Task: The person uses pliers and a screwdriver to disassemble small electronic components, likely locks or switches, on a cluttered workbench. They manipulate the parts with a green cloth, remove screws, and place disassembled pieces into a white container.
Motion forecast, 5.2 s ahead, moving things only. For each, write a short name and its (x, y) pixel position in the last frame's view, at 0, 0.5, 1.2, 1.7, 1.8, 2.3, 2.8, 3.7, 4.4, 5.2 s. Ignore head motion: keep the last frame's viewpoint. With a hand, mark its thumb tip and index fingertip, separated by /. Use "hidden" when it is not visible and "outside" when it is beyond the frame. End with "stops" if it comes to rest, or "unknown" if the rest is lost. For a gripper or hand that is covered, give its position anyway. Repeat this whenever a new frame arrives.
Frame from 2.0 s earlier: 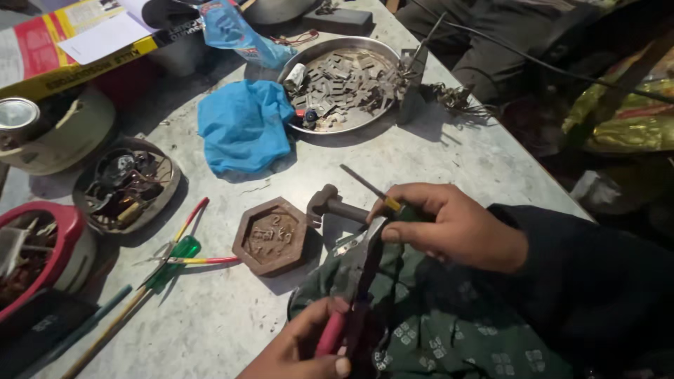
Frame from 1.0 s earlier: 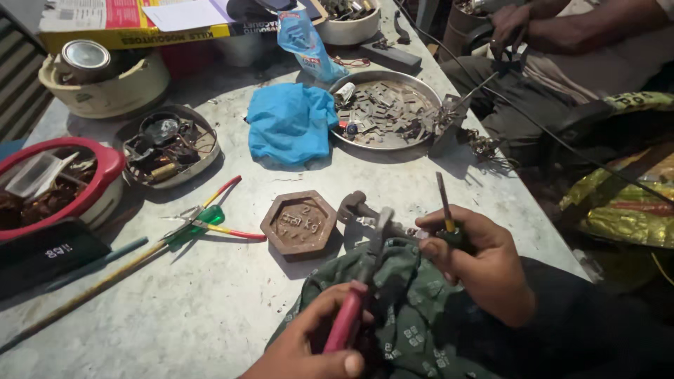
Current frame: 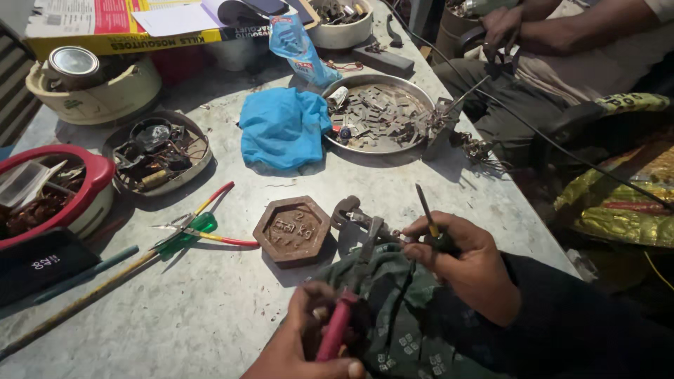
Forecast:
pink and red handled pliers: (351, 288) (317, 293) (300, 296) (297, 299) (297, 299) (297, 300) (304, 302) (305, 301) stops
small green screwdriver with yellow collar: (434, 231) (409, 248) (382, 267) (386, 266) (386, 266) (390, 264) (392, 270) (394, 267) (396, 268) (389, 269)
small metal contact strip: (379, 228) (328, 221) (328, 232) (331, 238) (330, 238) (330, 238) (334, 245) (333, 235) (332, 236) (338, 244)
left hand: (356, 365)/(341, 292) (327, 341)/(318, 273) (303, 328)/(288, 267) (302, 334)/(286, 265) (301, 331)/(287, 265) (300, 334)/(288, 267) (307, 332)/(295, 270) (311, 336)/(296, 274) (314, 346)/(295, 277) (316, 338)/(297, 271)
right hand: (414, 251)/(407, 234) (407, 265)/(392, 246) (404, 285)/(379, 259) (405, 286)/(380, 260) (404, 286)/(379, 261) (406, 281)/(380, 261) (401, 292)/(375, 254) (412, 278)/(383, 264) (415, 283)/(387, 267) (400, 287)/(378, 266)

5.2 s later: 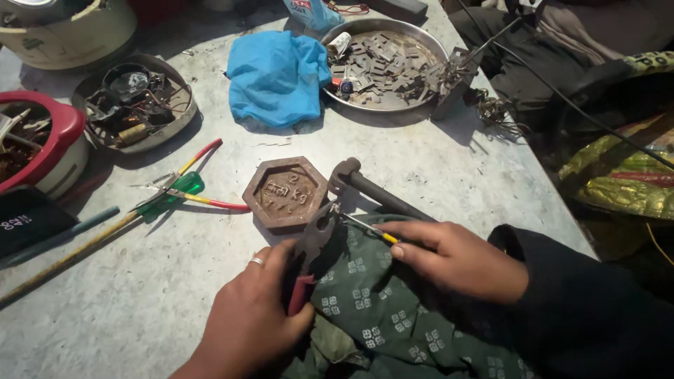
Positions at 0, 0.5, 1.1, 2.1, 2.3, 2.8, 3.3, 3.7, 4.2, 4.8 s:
pink and red handled pliers: (303, 267) (305, 265) (308, 265) (292, 256) (298, 260) (313, 271) (316, 263) (308, 269) stops
small green screwdriver with yellow collar: (390, 238) (373, 230) (350, 217) (385, 173) (390, 180) (397, 180) stops
small metal contact strip: (334, 208) (334, 207) (331, 209) (312, 190) (320, 193) (362, 211) (385, 156) (351, 216) (255, 270) hidden
left hand: (310, 301)/(291, 236) (316, 296)/(292, 238) (318, 299)/(294, 243) (306, 302)/(302, 245) (302, 309)/(302, 246) (301, 278)/(300, 259) (313, 283)/(316, 236) (308, 270)/(306, 226) (296, 259)/(299, 245) (150, 98)/(106, 73)
right hand: (397, 254)/(375, 232) (382, 247)/(367, 221) (389, 248)/(368, 216) (403, 201)/(398, 178) (386, 213)/(377, 185) (378, 218)/(377, 202) (403, 175)/(378, 180) (382, 228)/(369, 218) (365, 257)/(344, 221) (355, 259)/(341, 248)

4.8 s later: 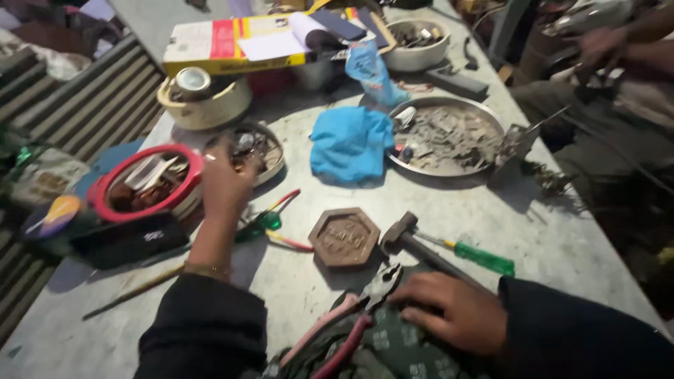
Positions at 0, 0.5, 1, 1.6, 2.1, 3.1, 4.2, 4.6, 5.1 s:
small green screwdriver with yellow collar: (455, 246) (455, 246) (455, 246) (455, 246) (455, 246) (455, 246) (438, 240) (462, 240) (458, 238)
blue cloth: (350, 144) (362, 142) (293, 133) (312, 205) (372, 159) (348, 125) (342, 170) stops
red and yellow needle-nose pliers: (263, 225) (263, 225) (263, 225) (263, 225) (263, 225) (263, 225) (263, 225) (274, 211) (234, 245)
long green-handled screwdriver: (174, 274) (174, 274) (174, 274) (174, 274) (174, 274) (174, 274) (174, 274) (174, 274) (231, 240)
left hand: (256, 156)/(230, 136) (362, 176)/(344, 120) (278, 136)/(259, 110) (309, 201)/(314, 194) (363, 171)/(367, 135) (341, 136)/(356, 124) (282, 200)/(282, 177) (267, 226)/(267, 203) (241, 258)/(226, 234)
right hand: (407, 318)/(395, 304) (414, 329)/(401, 317) (415, 334)/(400, 322) (414, 337)/(400, 324) (412, 328)/(399, 318) (421, 336)/(407, 327) (447, 268)/(435, 242) (467, 248)/(471, 242) (457, 248)/(464, 241)

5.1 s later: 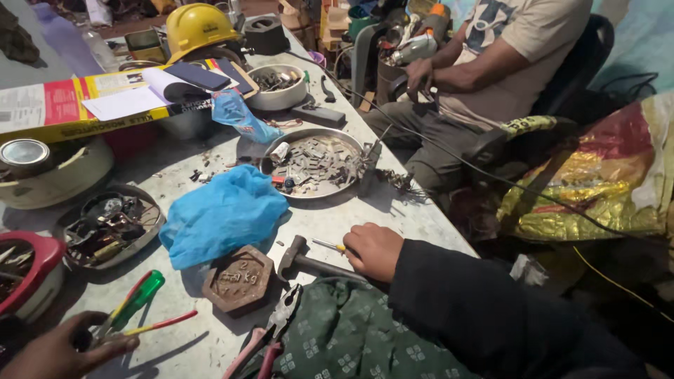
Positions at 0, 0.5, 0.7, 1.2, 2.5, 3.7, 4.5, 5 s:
small green screwdriver with yellow collar: (341, 248) (341, 249) (340, 249) (339, 248) (338, 248) (319, 262) stops
red and yellow needle-nose pliers: (111, 331) (136, 338) (141, 335) (139, 337) (133, 333) (282, 308) (344, 244) (328, 305)
long green-handled screwdriver: (107, 326) (98, 321) (47, 377) stops
left hand: (129, 343)/(102, 322) (160, 359)/(131, 317) (167, 340)/(139, 316) (205, 319)/(156, 277) (183, 308)/(124, 293) (293, 343)/(282, 350) (318, 327)/(295, 265) (322, 316)/(318, 282)
right hand: (349, 257)/(353, 249) (348, 255)/(352, 247) (349, 253)/(352, 246) (352, 249)/(357, 242) (357, 248)/(357, 237) (338, 270)/(308, 323) (359, 247)/(335, 262) (337, 315)/(315, 290)

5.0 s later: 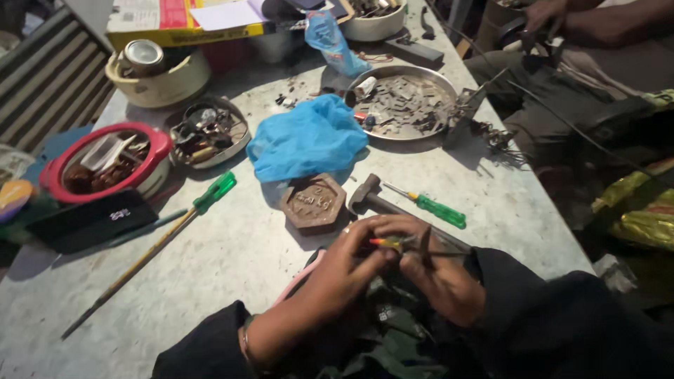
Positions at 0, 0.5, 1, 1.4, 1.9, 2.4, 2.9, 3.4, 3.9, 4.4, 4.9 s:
pink and red handled pliers: (300, 279) (300, 279) (300, 279) (314, 270) (188, 229) stops
small green screwdriver with yellow collar: (419, 200) (416, 199) (414, 197) (381, 233) (381, 232) (341, 259) (301, 252) (269, 246) (244, 242) hidden hidden
blue cloth: (306, 139) (306, 139) (306, 139) (306, 139) (306, 139) (306, 139) (306, 139) (306, 139) (306, 139) (305, 130) (262, 140)
red and yellow needle-nose pliers: (405, 244) (209, 189) (239, 220) stops
rusty hexagonal 2 kg weight: (313, 201) (313, 201) (313, 201) (313, 201) (313, 201) (313, 201) (313, 201) (318, 198) (334, 192) (325, 193) (325, 193)
small dark hammer: (383, 206) (383, 206) (383, 206) (383, 206) (383, 206) (383, 206) (376, 201) (394, 197) (379, 202) stops
left hand: (385, 257)/(386, 224) (182, 214)/(183, 205) (261, 222)/(250, 199) (312, 292)/(309, 253) (195, 256)/(180, 221) (354, 272)/(358, 243) (215, 219)/(198, 211) (320, 218)/(305, 170) (346, 219)/(327, 171) (306, 170)/(306, 136) (235, 147)/(216, 145)
right hand: (406, 258)/(385, 230) (425, 217)/(420, 195) (431, 208)/(415, 180) (400, 242)/(382, 212) (401, 255)/(378, 221) (372, 280)/(360, 256) (409, 226)/(391, 208) (433, 215)/(423, 184) outside (414, 14)/(401, 23) (415, 25)/(401, 37)

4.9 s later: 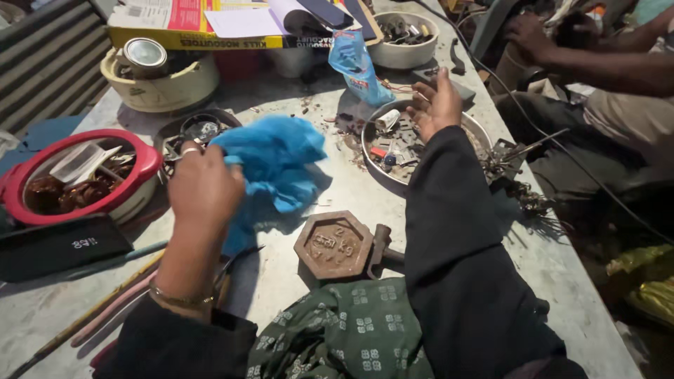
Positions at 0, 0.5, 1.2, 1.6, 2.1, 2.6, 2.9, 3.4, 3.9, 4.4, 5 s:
blue cloth: (269, 163) (319, 161) (311, 150) (321, 149) (332, 133) (321, 102) (325, 119) (325, 119) (325, 119) (313, 130) (312, 127)
squarish metal dish of electronic parts: (196, 137) (196, 137) (204, 146) (208, 141) (252, 142) (259, 143) (245, 151) (251, 151) stops
rusty hexagonal 2 kg weight: (334, 245) (334, 245) (334, 245) (334, 245) (334, 245) (334, 245) (334, 245) (334, 245) (334, 245) (334, 245) (354, 250)
left hand: (237, 166)/(216, 161) (309, 205)/(309, 185) (239, 170)/(240, 165) (239, 161)/(243, 151) (280, 169)/(289, 163) (313, 186)/(328, 162) (311, 194)/(316, 176) (314, 185)/(324, 170) (313, 189)/(322, 171) (309, 188)/(316, 182) (374, 271)/(361, 195)
right hand: (448, 59)/(429, 69) (340, 112)/(336, 104) (328, 151)/(296, 136) (330, 158)/(299, 143) (328, 143)/(305, 129) (313, 141)/(310, 117) (361, 100)/(351, 91) (363, 122)/(351, 111) (339, 117)/(334, 123) (309, 126)/(302, 93) (424, 189)/(425, 157)

